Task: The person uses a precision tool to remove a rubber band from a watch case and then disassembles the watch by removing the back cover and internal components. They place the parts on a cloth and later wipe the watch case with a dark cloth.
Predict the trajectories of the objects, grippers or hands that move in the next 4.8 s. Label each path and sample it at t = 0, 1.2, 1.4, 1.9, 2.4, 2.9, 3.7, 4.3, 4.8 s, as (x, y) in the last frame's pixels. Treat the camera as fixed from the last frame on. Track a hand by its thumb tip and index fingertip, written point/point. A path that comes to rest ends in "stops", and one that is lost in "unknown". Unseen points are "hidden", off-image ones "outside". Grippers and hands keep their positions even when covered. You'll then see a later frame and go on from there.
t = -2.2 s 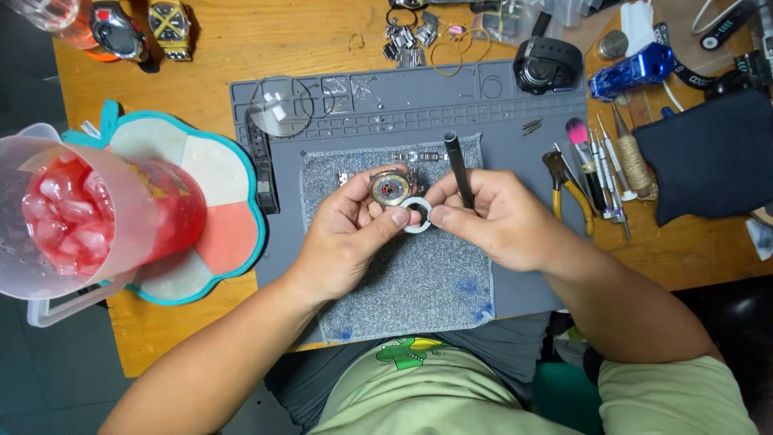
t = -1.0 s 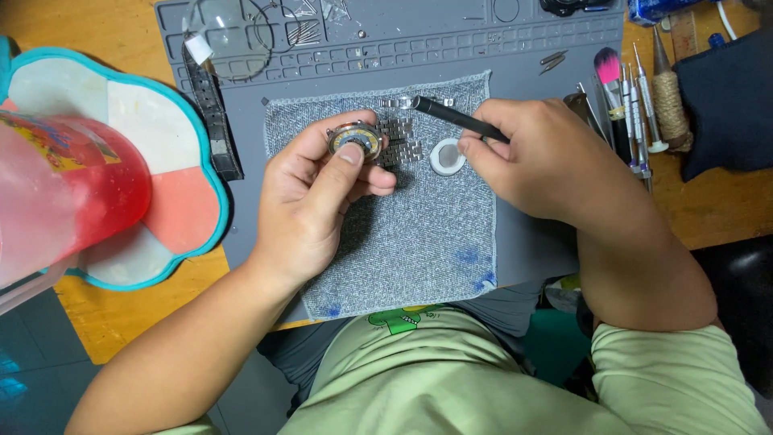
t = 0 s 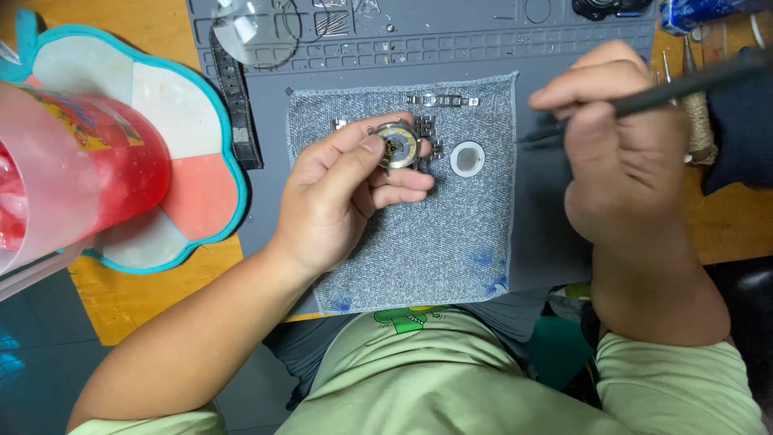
steel watch case: (395, 145) (407, 152) (411, 154) (411, 155) (413, 156) (401, 157) (400, 163) (310, 99) (396, 141)
dark grey precision screwdriver: (646, 99) (568, 167) (555, 162) (558, 167) (556, 154) (568, 144) (511, 171) (459, 184) (567, 153)
small round watch movement: (395, 146) (403, 153) (406, 155) (406, 155) (409, 162) (423, 177) (432, 176) (420, 182) hidden
white watch dial: hidden hidden hidden hidden hidden (400, 156) (400, 163) (310, 99) (396, 141)
left hand: (377, 147)/(409, 120) (385, 157)/(420, 125) (387, 160)/(422, 125) (389, 158)/(423, 127) (398, 164)/(426, 131) (417, 177)/(422, 135) (426, 187)/(415, 141) (300, 112)/(303, 62) (377, 147)/(400, 102)
right hand: (582, 115)/(538, 103) (506, 169)/(482, 145) (494, 169)/(470, 153) (500, 169)/(476, 147) (502, 160)/(474, 144) (515, 145)/(487, 142) (451, 184)/(465, 161) (429, 177)/(429, 182) (532, 155)/(512, 111)

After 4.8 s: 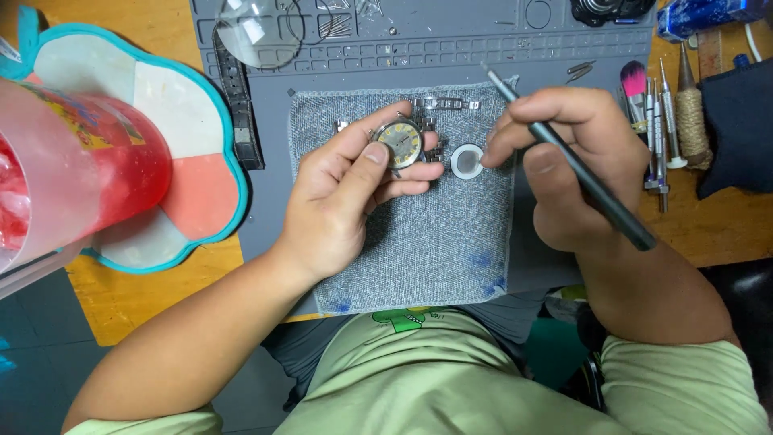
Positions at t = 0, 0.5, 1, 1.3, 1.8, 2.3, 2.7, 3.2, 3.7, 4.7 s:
steel watch case: (400, 143) (405, 148) (406, 151) (407, 154) (397, 137) (386, 127) (403, 143) (341, 101) (352, 109) (421, 233)
dark grey precision screwdriver: (570, 157) (520, 201) (536, 179) (546, 160) (547, 173) (581, 164) (482, 177) (484, 203) (493, 196) (582, 172)
white watch dial: (400, 143) (405, 148) (407, 151) (409, 153) (411, 167) (412, 157) (427, 176) (450, 198) (454, 204) (454, 204)
left hand: (381, 149)/(404, 105) (387, 155)/(409, 108) (388, 156)/(414, 111) (392, 160)/(417, 113) (397, 156)/(411, 109) (401, 159)/(396, 92) (417, 177)/(412, 107) (341, 115)/(337, 63) (351, 117)/(353, 74) (416, 233)/(422, 229)
right hand: (536, 158)/(515, 115) (469, 196)/(464, 164) (480, 180)/(469, 153) (491, 166)/(473, 144) (492, 179)/(475, 156) (531, 158)/(503, 147) (429, 209)/(439, 167) (447, 220)/(446, 196) (457, 226)/(468, 186) (434, 236)/(442, 223)

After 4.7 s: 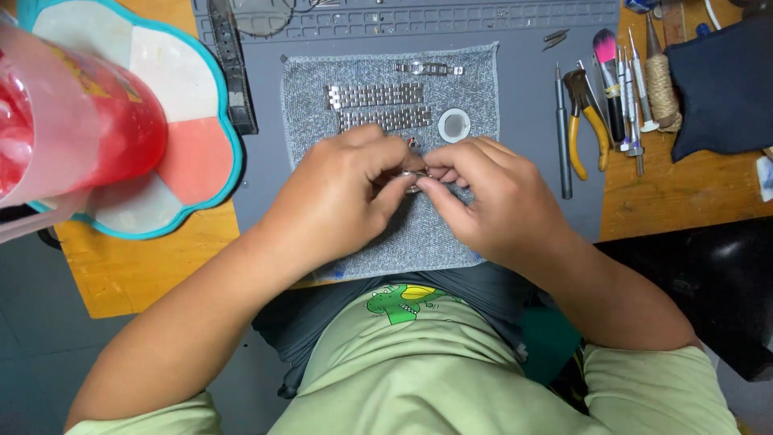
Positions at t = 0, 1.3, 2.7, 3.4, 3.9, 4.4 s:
steel watch case: (413, 178) (371, 192) (462, 116) (420, 64) (420, 78) (468, 168)
dark navy cloth: (722, 94) (722, 94) (722, 94) (755, 70) (742, 75) (735, 115)
left hand: (408, 177)/(414, 172) (360, 190)/(349, 201) (444, 120)/(447, 79) (399, 70)/(410, 52) (393, 83)/(406, 81) (433, 179)/(442, 165)
right hand: (426, 182)/(432, 168) (385, 187)/(406, 198) outside (734, 76)/(772, 29) (716, 104)/(715, 91) outside

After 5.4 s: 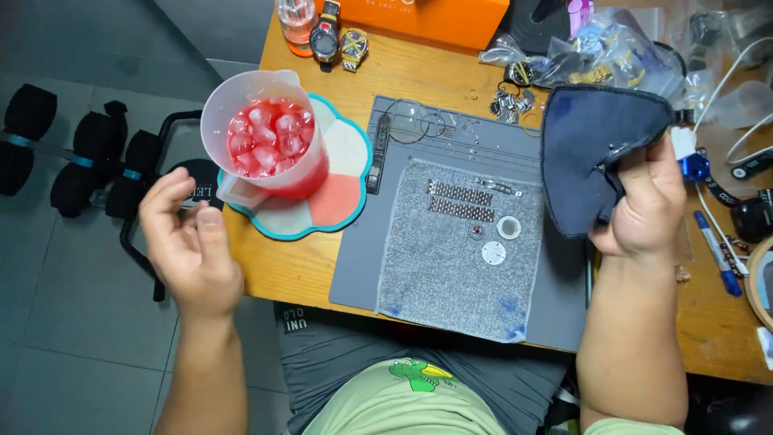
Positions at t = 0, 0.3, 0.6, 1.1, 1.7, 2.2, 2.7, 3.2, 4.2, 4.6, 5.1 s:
steel watch case: (611, 170) (612, 158) (619, 153) (609, 153) (618, 153) (618, 155) (613, 155) (612, 156) (612, 158) (625, 159) (595, 168)
dark navy cloth: (598, 151) (601, 143) (596, 144) (591, 150) (599, 148) (600, 150) (596, 150) (606, 146) (599, 148) (610, 165) (586, 170)
plastic pitcher of iced red drink: (268, 139) (267, 133) (267, 143) (436, 288) (545, 387) (551, 379) (556, 380) (490, 347) (273, 145) stops
left hand: (208, 211)/(187, 183) (291, 192)/(254, 209) (290, 197)/(246, 234) (369, 349)/(372, 316) outside/(448, 370) (432, 420)/(454, 376) (423, 430)/(452, 352) (402, 385)/(398, 354) (283, 205)/(243, 182) (264, 341)/(231, 324) (313, 340)/(297, 322)
right hand: (625, 144)/(634, 116) (645, 135)/(638, 115) (664, 136)/(640, 110) (646, 142)/(633, 147) (658, 142)/(644, 147) (658, 144)/(642, 148) (651, 143)/(635, 136) (642, 141)/(646, 124) (632, 147)/(646, 129) (654, 145)/(635, 137) (597, 161)/(607, 149)

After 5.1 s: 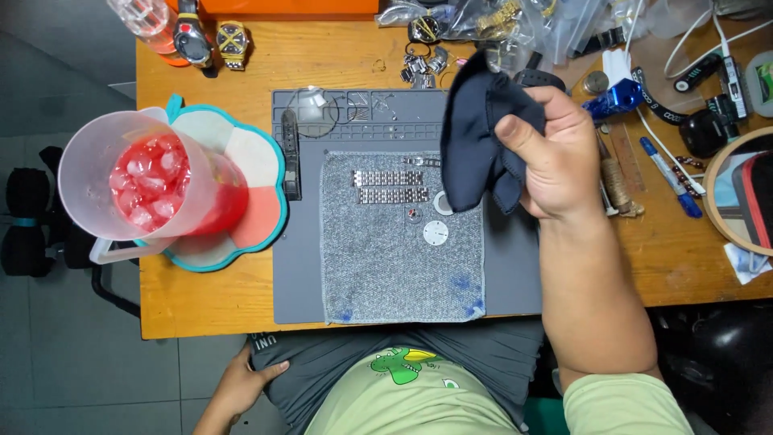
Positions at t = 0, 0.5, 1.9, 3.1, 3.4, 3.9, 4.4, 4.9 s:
steel watch case: (502, 128) (476, 143) (253, 360) (226, 387) (252, 351) (428, 158) (421, 163) (416, 156)
dark navy cloth: (487, 135) (458, 155) (281, 241) (263, 327) (361, 317) (442, 172) stops
left hand: (286, 358)/(270, 341) (319, 411)/(340, 380) (247, 353)/(244, 350) (224, 384)/(219, 378) (250, 370)/(248, 366) (425, 182)/(419, 187) (425, 177)/(413, 171) (423, 169)/(421, 172)
right hand: (502, 120)/(513, 103) (476, 145)/(484, 111) (278, 273)/(273, 262) (265, 358)/(250, 344) (365, 278)/(362, 281) (447, 181)/(471, 155) (435, 172)/(437, 167) (426, 159)/(425, 161)

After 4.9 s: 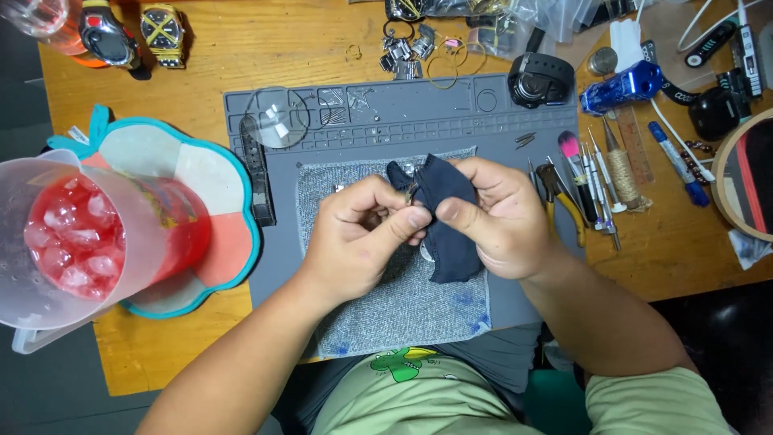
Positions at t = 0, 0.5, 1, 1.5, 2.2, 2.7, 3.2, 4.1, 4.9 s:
steel watch case: (413, 196) (432, 199) (408, 196) (429, 215) (431, 225) (430, 224) (439, 183) (413, 210) hidden
dark navy cloth: (444, 217) (453, 220) (443, 225) (458, 232) (470, 247) (457, 240) (442, 203) (415, 237) (428, 220)
left hand: (422, 210)/(420, 213) (417, 208)/(418, 198) (404, 196)/(410, 194) (418, 210)/(424, 213) (427, 229)/(423, 234) (418, 220)/(415, 229) (429, 211)/(444, 200) (385, 174)/(388, 193) (415, 200)/(415, 207)
right hand: (427, 203)/(425, 202) (420, 194)/(435, 209) (444, 181)/(433, 226) (455, 188)/(437, 217) (442, 202)/(446, 237) (443, 197)/(455, 239) (477, 174)/(459, 199) (448, 208)/(426, 210) (453, 188)/(447, 207)

